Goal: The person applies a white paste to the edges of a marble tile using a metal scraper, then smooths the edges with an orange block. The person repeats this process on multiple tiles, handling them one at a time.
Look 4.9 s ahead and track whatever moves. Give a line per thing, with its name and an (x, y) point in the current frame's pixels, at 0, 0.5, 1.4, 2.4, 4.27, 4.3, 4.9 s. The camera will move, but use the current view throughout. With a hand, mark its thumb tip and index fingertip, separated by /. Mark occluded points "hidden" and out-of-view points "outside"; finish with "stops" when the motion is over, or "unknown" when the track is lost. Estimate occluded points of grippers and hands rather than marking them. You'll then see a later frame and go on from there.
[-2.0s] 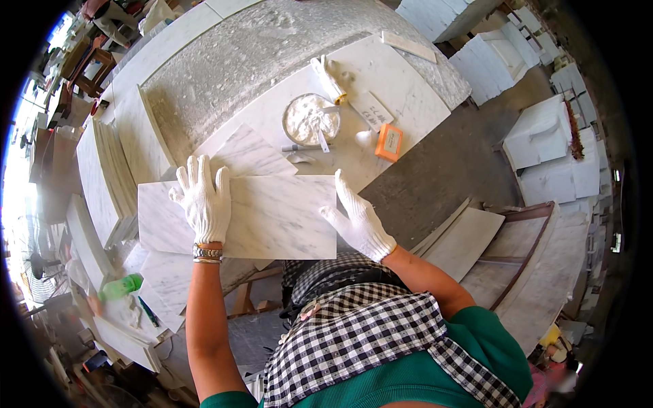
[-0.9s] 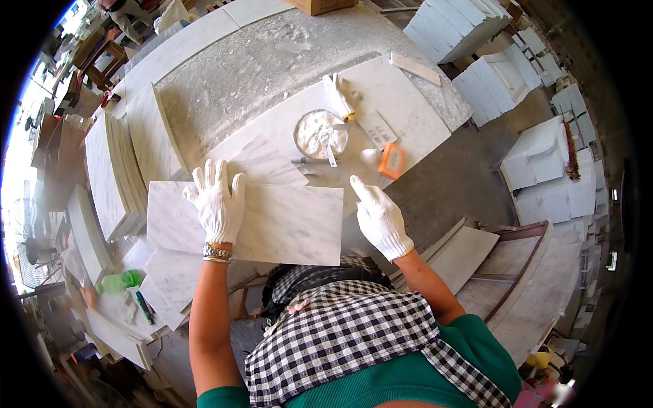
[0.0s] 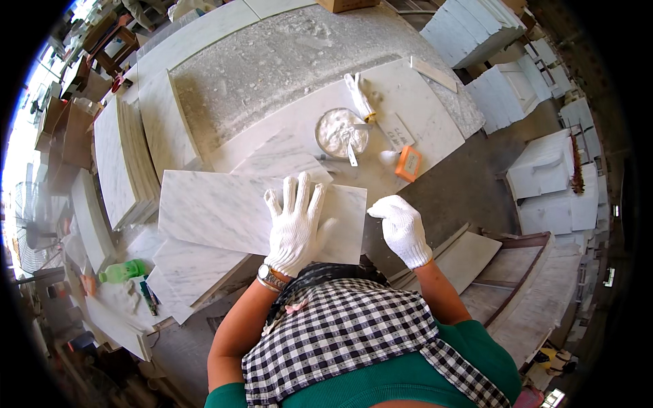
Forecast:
long white marble tile with grey veins: (261, 215) (261, 215) (261, 215) (261, 215) (269, 205) (275, 199) (209, 151)
left hand: (331, 222)/(320, 184) (139, 203)/(121, 216) (279, 271)/(274, 260) (256, 248)/(217, 232) (242, 216)/(236, 204) (238, 215)/(235, 204) (190, 197)/(213, 193)
right hand: (384, 212)/(372, 207) (382, 212)/(376, 196) (380, 211)/(374, 197) (329, 193)/(325, 172) (388, 125)/(375, 130) (387, 112)/(370, 118) (308, 198)/(315, 188)

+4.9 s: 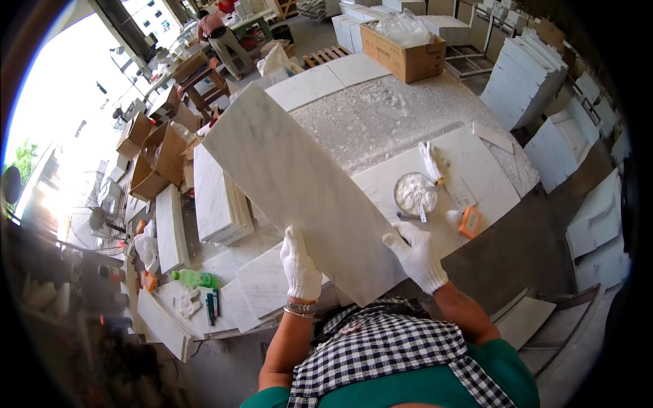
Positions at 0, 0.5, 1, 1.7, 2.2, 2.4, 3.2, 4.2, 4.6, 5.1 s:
long white marble tile with grey veins: (304, 194) (338, 230) (342, 223) (332, 226) (327, 237) hidden hidden (338, 228) stops
flat metal scraper blade: (422, 213) (422, 213) (422, 213) (422, 213) (422, 213) (419, 208) (428, 212) (413, 230) stops
left hand: (289, 224)/(306, 225) (308, 229)/(325, 226) (304, 217)/(324, 215) (286, 213)/(305, 214) (278, 216)/(297, 214) unknown
right hand: (382, 236)/(387, 231) (399, 249)/(403, 243) (408, 237)/(407, 228) (417, 244)/(418, 234) (414, 219)/(426, 209) (413, 211)/(419, 203) (433, 218)/(431, 212) (434, 240)/(426, 228) stops

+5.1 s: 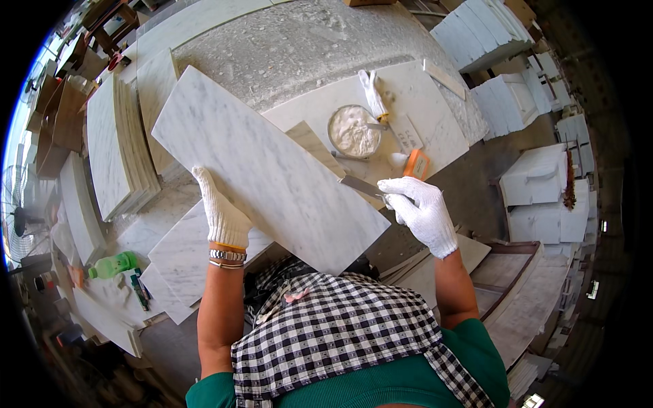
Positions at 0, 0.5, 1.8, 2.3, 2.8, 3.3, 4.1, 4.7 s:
flat metal scraper blade: (363, 187) (364, 186) (384, 155) (370, 189) (371, 190) (374, 195) (367, 192) (387, 197)
right hand: (391, 196)/(381, 186) (391, 193)/(382, 183) (392, 160)/(386, 156) (394, 201)/(387, 189) (396, 202)/(387, 191) (401, 201)/(393, 193) (394, 199)/(386, 191) (410, 204)/(401, 195)

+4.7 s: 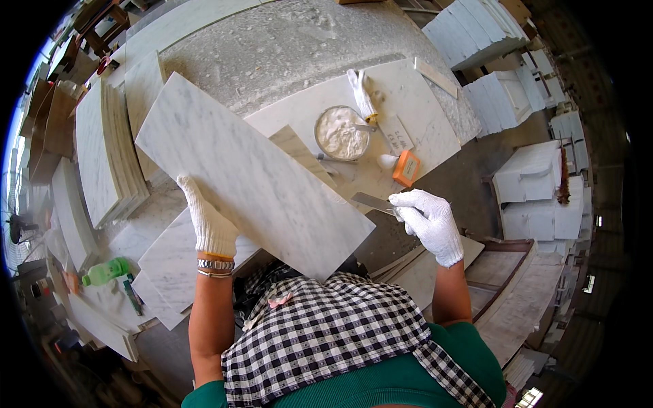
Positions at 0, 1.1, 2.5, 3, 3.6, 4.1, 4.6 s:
flat metal scraper blade: (374, 203) (361, 155) stops
small white glue bottle with nozzle: (387, 162) (391, 158) (365, 200) (363, 201) (368, 201) (370, 203) (372, 207)
right hand: (399, 209)/(389, 200) (375, 161)/(380, 153) (370, 205)/(366, 187) (365, 207)/(364, 188) (370, 207)/(367, 189) (374, 208)/(371, 191) (376, 211)/(374, 194)

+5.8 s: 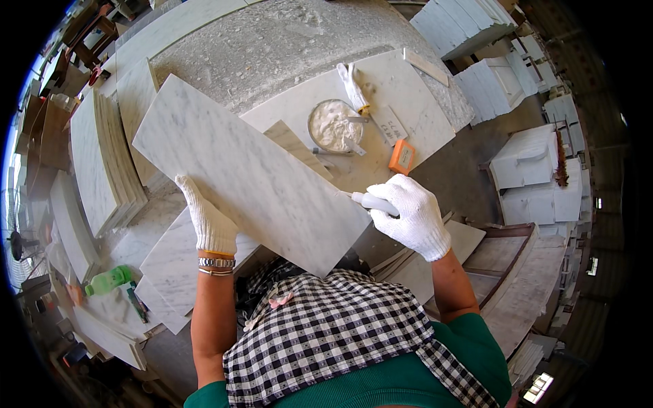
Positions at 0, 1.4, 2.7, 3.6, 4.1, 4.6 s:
long white marble tile with grey veins: (249, 176) (249, 177) (247, 181) (255, 169) (270, 161) (275, 159)
small white glue bottle with nozzle: (374, 203) (384, 166) (378, 174) (381, 168) stops
left hand: (177, 173)/(199, 164) (177, 173)/(195, 167) (177, 165)/(203, 150) (187, 149)/(213, 142) (232, 131)/(234, 176) (245, 153)/(238, 150)
right hand: (377, 207)/(374, 189) (376, 170)/(382, 164) (369, 171)/(376, 176) (362, 205)/(345, 202) (360, 201)/(349, 200) (377, 176)/(376, 169)

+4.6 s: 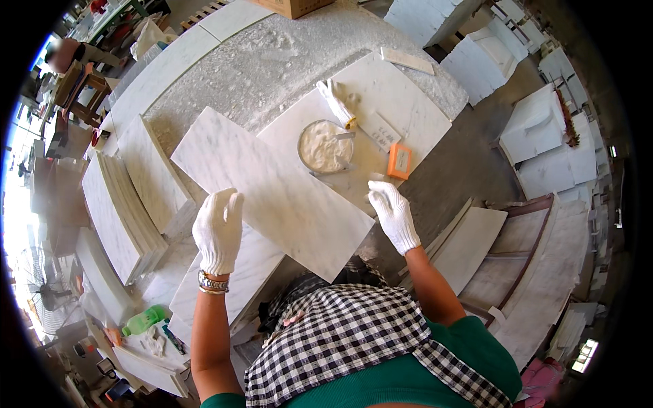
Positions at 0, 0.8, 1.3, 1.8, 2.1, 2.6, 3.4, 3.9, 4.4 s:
flat metal scraper blade: (345, 163) (337, 171) (342, 167) (344, 187) (346, 183) (371, 185) (358, 212) (341, 217) (305, 223)
left hand: (238, 196)/(232, 194) (270, 203)/(267, 202) (272, 203)/(269, 198) (287, 206)/(269, 182) (310, 219)/(275, 188) (313, 167)/(272, 145) (370, 214)/(373, 218) (346, 219)/(349, 221) (304, 221)/(314, 221)
right hand: (369, 190)/(369, 181) (342, 173)/(341, 167) (350, 170)/(348, 165) (360, 190)/(354, 183) (363, 187)/(359, 178) (387, 191)/(382, 181) (378, 234)/(378, 207) (360, 239)/(361, 210) (343, 235)/(343, 207)

